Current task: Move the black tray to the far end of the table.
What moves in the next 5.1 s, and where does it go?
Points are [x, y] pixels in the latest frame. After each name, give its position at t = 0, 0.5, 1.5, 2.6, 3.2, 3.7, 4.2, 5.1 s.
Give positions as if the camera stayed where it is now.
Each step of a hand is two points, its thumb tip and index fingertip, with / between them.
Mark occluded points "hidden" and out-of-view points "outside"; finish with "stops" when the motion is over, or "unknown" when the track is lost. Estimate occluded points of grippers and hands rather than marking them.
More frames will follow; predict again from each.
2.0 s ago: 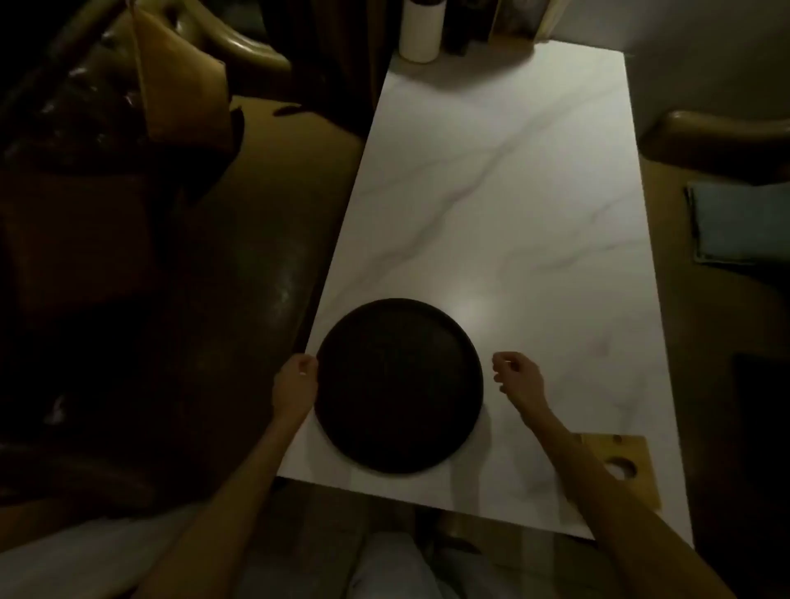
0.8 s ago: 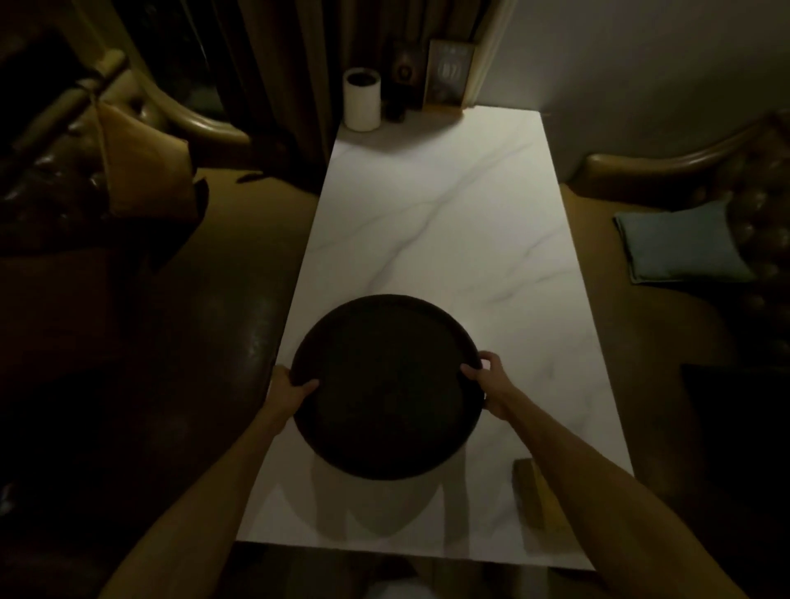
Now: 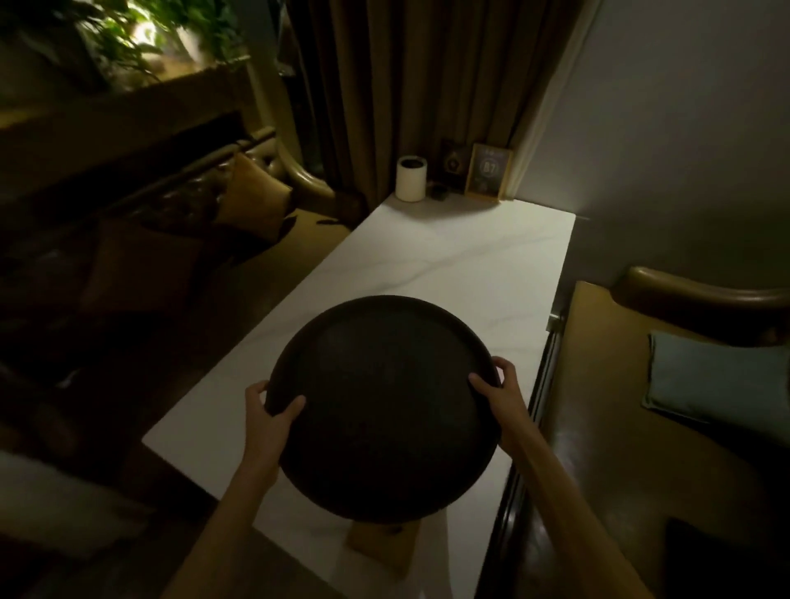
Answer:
round black tray: [384, 408] [312, 478] [373, 433] [469, 197] [485, 217] [475, 226] [470, 226] [472, 220]
left hand: [308, 396]/[275, 378] [197, 515]/[143, 516] [323, 521]/[274, 573] [429, 202]/[416, 211] [447, 216]/[441, 218] [440, 226]/[433, 228] [434, 224]/[426, 226] [463, 243]/[457, 244]
right hand: [469, 373]/[484, 358] [389, 396]/[397, 373] [387, 338]/[374, 322] [489, 164]/[482, 158] [512, 202]/[512, 202] [507, 211]/[507, 210] [502, 210]/[504, 210] [500, 222]/[494, 223]

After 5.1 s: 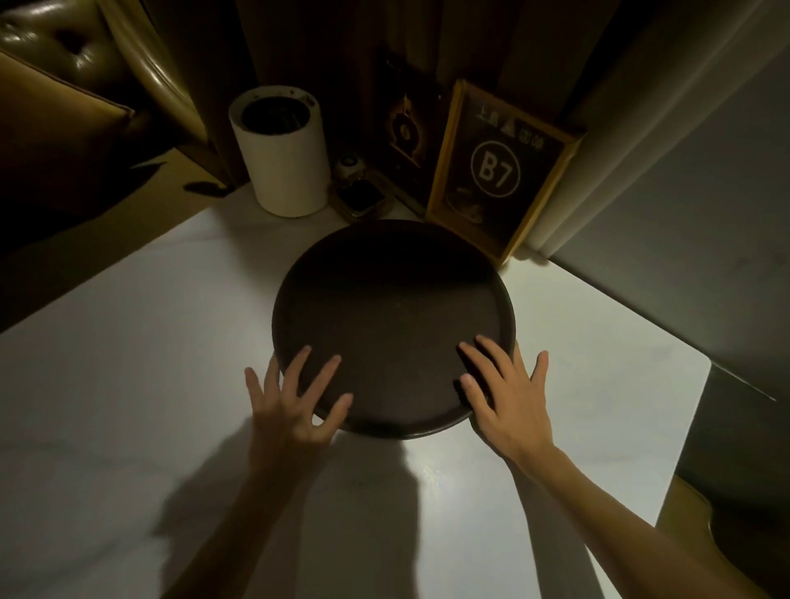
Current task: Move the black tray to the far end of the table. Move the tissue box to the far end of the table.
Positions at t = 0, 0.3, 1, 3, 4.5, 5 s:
left hand: [342, 407]/[336, 387] [364, 427]/[342, 380] [361, 427]/[341, 376] unknown
right hand: [468, 369]/[461, 347] [455, 406]/[453, 367] [461, 398]/[455, 369] unknown

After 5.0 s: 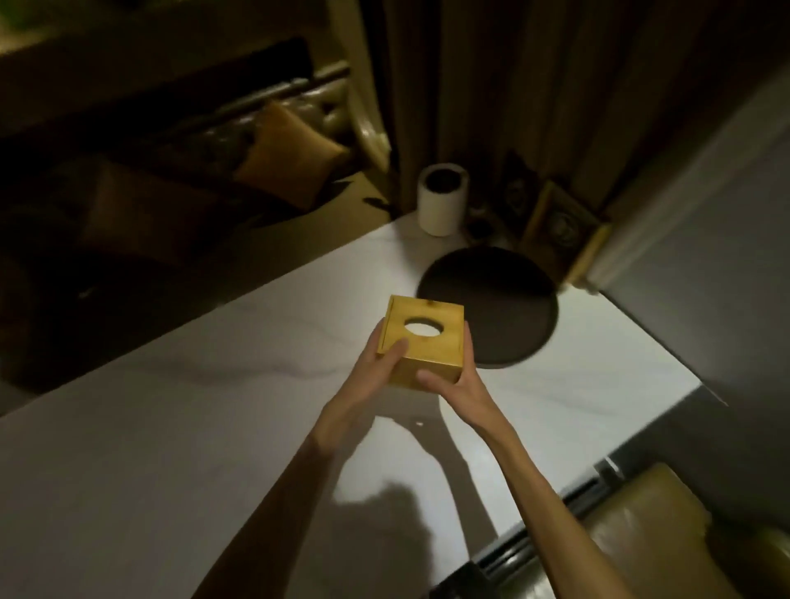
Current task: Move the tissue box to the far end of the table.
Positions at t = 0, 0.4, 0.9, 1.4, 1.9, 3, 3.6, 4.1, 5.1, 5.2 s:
wooden tissue box: [422, 338] [555, 378] [578, 409] [579, 410] [621, 367] [650, 342] stops
left hand: [416, 334]/[399, 313] [537, 401]/[543, 358] [553, 422]/[563, 384] [542, 437]/[556, 373] [602, 386]/[616, 329] [624, 358]/[650, 305] [626, 364]/[651, 310] [630, 362]/[654, 310] [612, 353]/[610, 333] [612, 353]/[608, 336]
right hand: [415, 374]/[454, 318] [543, 404]/[600, 382] [554, 430]/[619, 423] [555, 434]/[626, 410] [601, 389]/[669, 370] [629, 362]/[699, 344] [634, 369]/[705, 348] [639, 372]/[706, 346] [643, 382]/[674, 380] [643, 382]/[675, 380]

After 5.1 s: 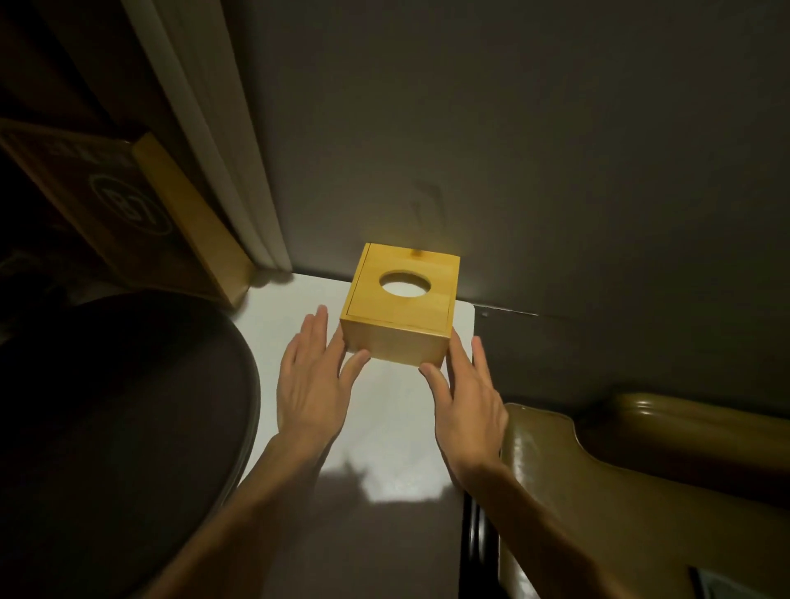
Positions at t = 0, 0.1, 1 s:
right hand: [425, 363]/[454, 326] [425, 362]/[455, 325] [427, 351]/[447, 365]

